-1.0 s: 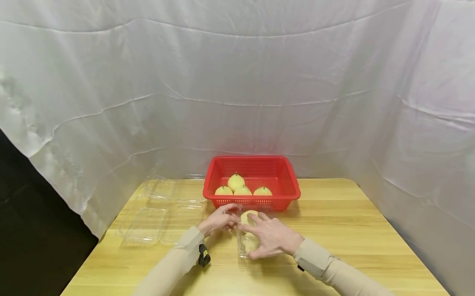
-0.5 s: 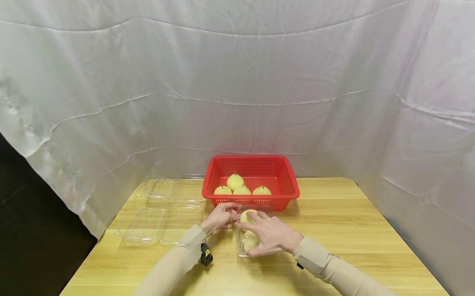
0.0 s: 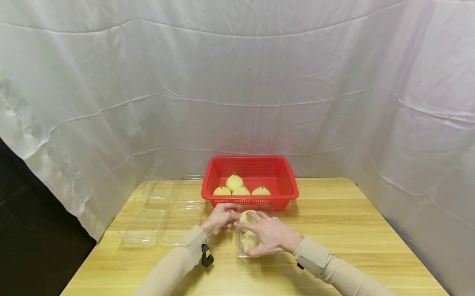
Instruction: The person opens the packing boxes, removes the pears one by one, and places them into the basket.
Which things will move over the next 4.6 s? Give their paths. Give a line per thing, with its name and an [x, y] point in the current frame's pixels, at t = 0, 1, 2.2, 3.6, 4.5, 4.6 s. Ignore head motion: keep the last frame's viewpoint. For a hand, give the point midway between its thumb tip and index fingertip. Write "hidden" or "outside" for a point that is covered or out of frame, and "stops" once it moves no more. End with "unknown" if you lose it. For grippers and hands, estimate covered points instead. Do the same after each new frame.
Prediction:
clear plastic clamshell box: [255, 233] [255, 233] [253, 231] [271, 230] [276, 233] [276, 233]
right hand: [242, 239] [243, 239] [245, 240] [302, 207] [308, 215] [308, 215]

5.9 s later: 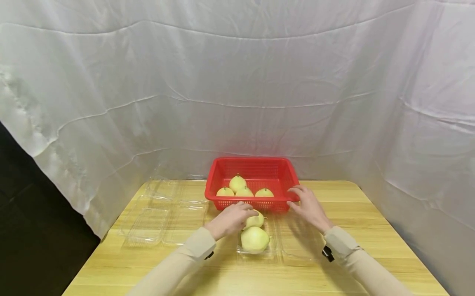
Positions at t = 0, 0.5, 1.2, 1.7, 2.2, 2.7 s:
yellow pear: [253, 220] [254, 220] [254, 219] [254, 218] [252, 215] [249, 197]
left hand: [253, 218] [256, 220] [260, 217] [258, 219] [256, 218] [253, 197]

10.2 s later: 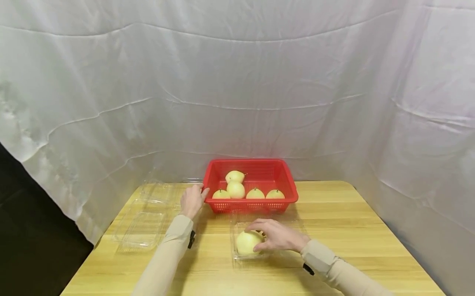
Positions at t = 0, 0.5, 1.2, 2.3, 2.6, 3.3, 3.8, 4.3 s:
yellow pear: [249, 243] [248, 241] [247, 240] [251, 227] [254, 213] [264, 188] [270, 178] [267, 178]
right hand: [250, 240] [248, 239] [246, 239] [250, 227] [254, 213] [264, 187] [268, 176] [263, 178]

